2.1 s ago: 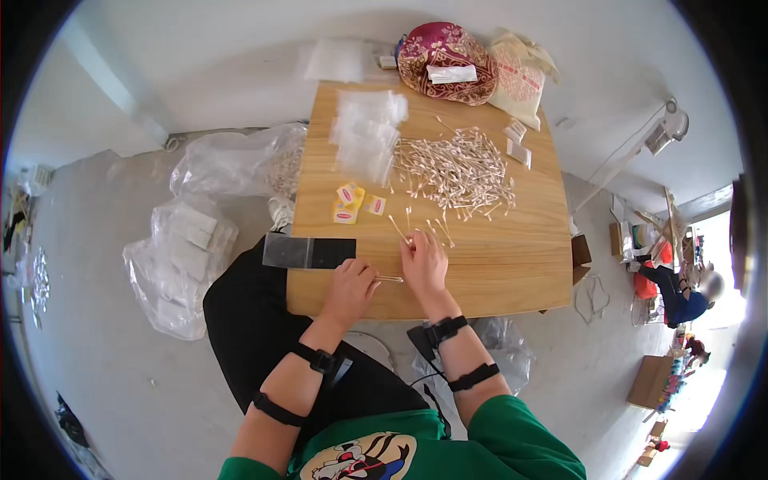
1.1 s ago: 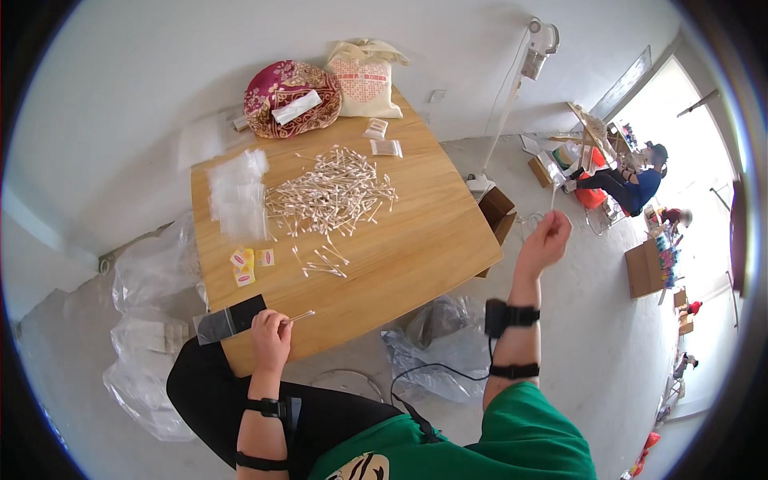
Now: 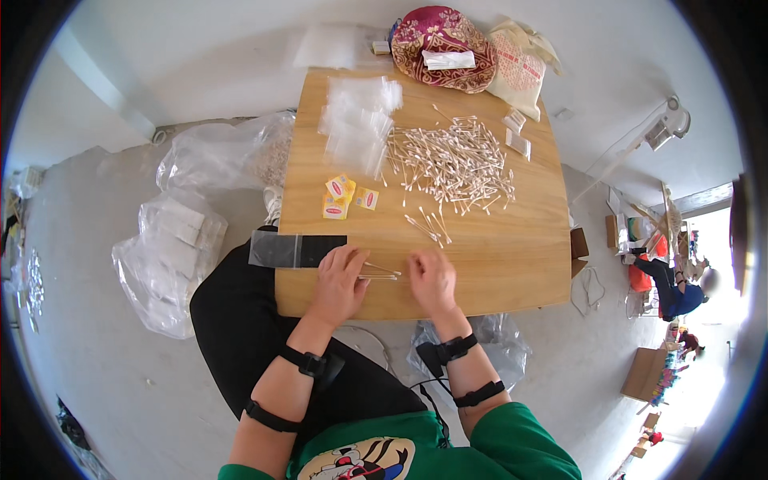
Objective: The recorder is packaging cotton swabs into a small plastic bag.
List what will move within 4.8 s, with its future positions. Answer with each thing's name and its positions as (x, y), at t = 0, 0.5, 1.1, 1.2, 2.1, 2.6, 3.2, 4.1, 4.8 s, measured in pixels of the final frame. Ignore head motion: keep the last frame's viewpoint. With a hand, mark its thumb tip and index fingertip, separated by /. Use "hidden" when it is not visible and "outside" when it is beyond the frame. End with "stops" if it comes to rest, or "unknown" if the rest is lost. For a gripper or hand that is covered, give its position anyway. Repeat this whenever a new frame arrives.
cotton swab: (415, 224) (384, 246) (380, 249) (376, 252) hidden hidden hidden hidden hidden
cotton swab: (426, 220) (426, 220) (426, 220) (426, 220) (429, 231) (423, 232) (378, 253) hidden hidden
left hand: (364, 277)/(364, 262) (366, 279)/(365, 268) (358, 263)/(362, 252) (355, 264)/(362, 251) (364, 267)/(363, 258) (367, 265)/(364, 260) (361, 258)/(364, 241) (365, 261)/(363, 241) (366, 262)/(361, 242)
right hand: (410, 261)/(413, 255) (399, 250)/(402, 250) (392, 259)/(391, 256) (388, 262)/(388, 259) (405, 252)/(410, 250) (431, 239)/(436, 235) (389, 242)/(391, 238) (399, 241)/(405, 237) (413, 242)/(416, 241)

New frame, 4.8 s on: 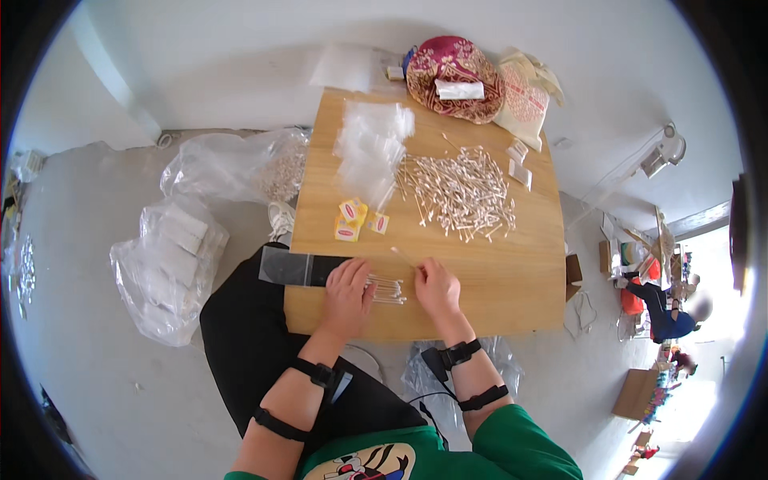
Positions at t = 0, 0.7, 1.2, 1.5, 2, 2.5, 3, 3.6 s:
cotton swab: (406, 258) (390, 277) hidden hidden hidden hidden hidden hidden
cotton swab: hidden hidden (427, 228) (404, 257) (403, 258) (386, 273) hidden hidden
left hand: (374, 286)/(369, 266) (376, 288)/(372, 264) (379, 292)/(375, 274) (377, 288)/(372, 270) (376, 287)/(370, 267) (357, 276)/(354, 252) (359, 268)/(364, 245) (368, 270)/(366, 249)
right hand: (418, 268)/(421, 268) (417, 266)/(421, 264) (424, 243)/(427, 242) (419, 272)/(420, 269) (416, 265)/(418, 264) (403, 270)/(400, 267) (409, 273)/(402, 256) (418, 267)/(407, 253)

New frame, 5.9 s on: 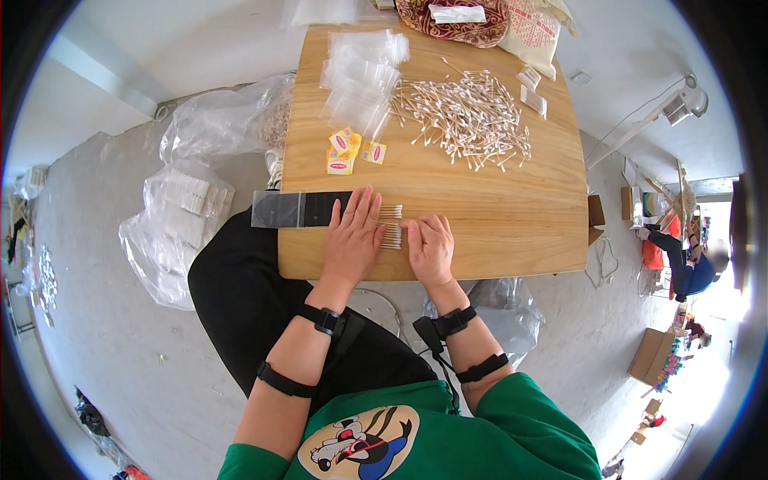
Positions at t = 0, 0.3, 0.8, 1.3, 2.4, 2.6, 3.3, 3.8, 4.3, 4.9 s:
row of cotton swabs: (383, 230) (384, 230) (384, 227) (384, 230) (346, 208) (337, 208) (321, 207) (307, 210) stops
left hand: (382, 227)/(377, 193) (382, 227)/(376, 193) (384, 227)/(377, 194) (384, 225)/(376, 194) (315, 217)/(307, 214) (314, 216)/(308, 217) (309, 216)/(304, 219) (275, 190)/(281, 186) unknown
right hand: (412, 223)/(405, 221) (412, 218)/(405, 217) (411, 211)/(410, 211) (406, 215)/(413, 192) (358, 221)/(357, 188) (349, 222)/(346, 189) (331, 226)/(328, 192) (325, 235)/(340, 191) (312, 230)/(333, 186) (354, 146)/(376, 138)

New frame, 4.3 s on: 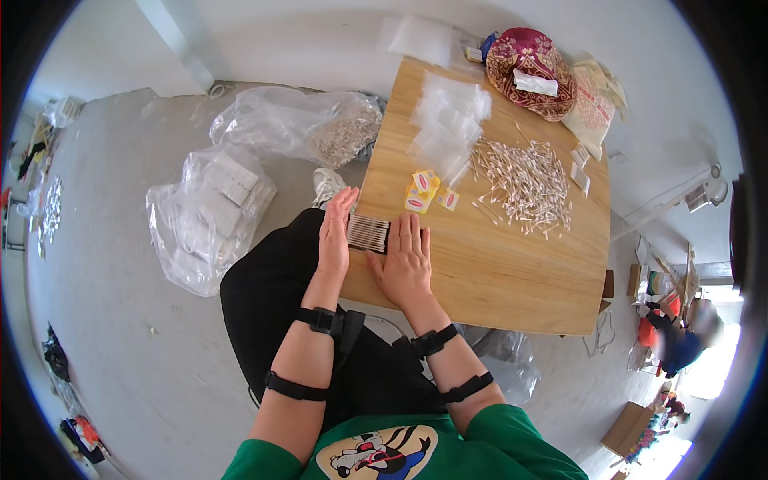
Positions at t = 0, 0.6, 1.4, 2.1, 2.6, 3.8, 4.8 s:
yellow label card: hidden (429, 188) (395, 236) (387, 236) (388, 237) (394, 236) (476, 226)
right hand: (368, 254)/(398, 218) (423, 185)/(444, 183) (398, 223)/(405, 217) (398, 221)/(403, 209) (393, 222)/(398, 213) (405, 228)/(409, 216) (389, 267)/(392, 239)

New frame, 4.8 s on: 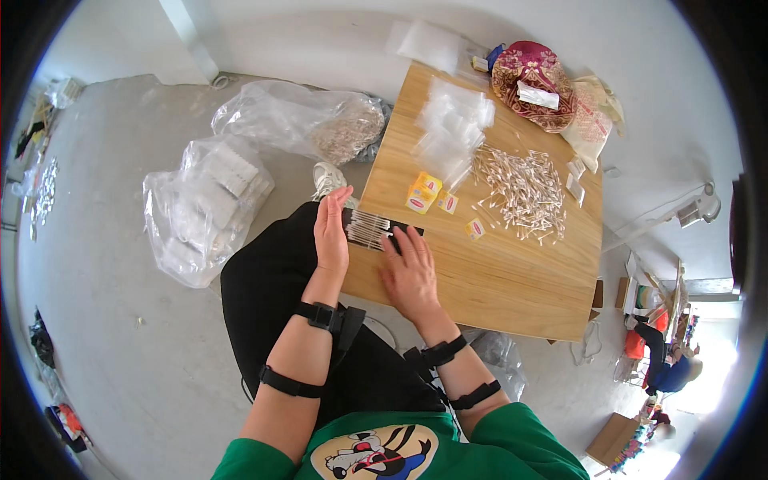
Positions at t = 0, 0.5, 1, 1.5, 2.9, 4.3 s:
yellow label card: (475, 229) (475, 229) (475, 229) (475, 229) (448, 237) (374, 230)
left hand: (331, 197)/(346, 187) (333, 198)/(352, 185) (335, 198)/(353, 184) (336, 200)/(352, 185) (344, 197)/(368, 190) (339, 194)/(366, 189)
right hand: (389, 265)/(394, 237) (366, 263)/(389, 224) unknown

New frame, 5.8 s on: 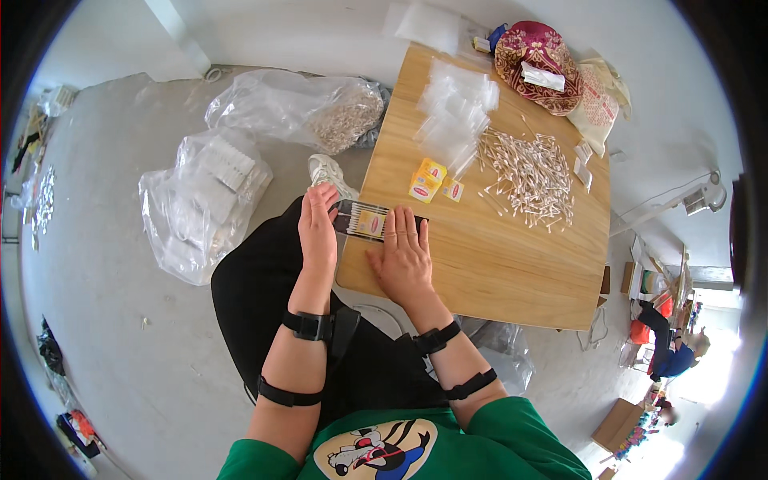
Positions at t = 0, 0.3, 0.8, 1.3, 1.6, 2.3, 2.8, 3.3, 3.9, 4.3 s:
left hand: (308, 187)/(327, 183) (306, 186)/(326, 183) (305, 185)/(322, 184) (321, 187)/(332, 184) (324, 187)/(335, 184) (351, 209)/(340, 182) (336, 191)/(336, 174) (330, 188)/(349, 173) (342, 195)/(357, 175) (355, 195)/(365, 179)

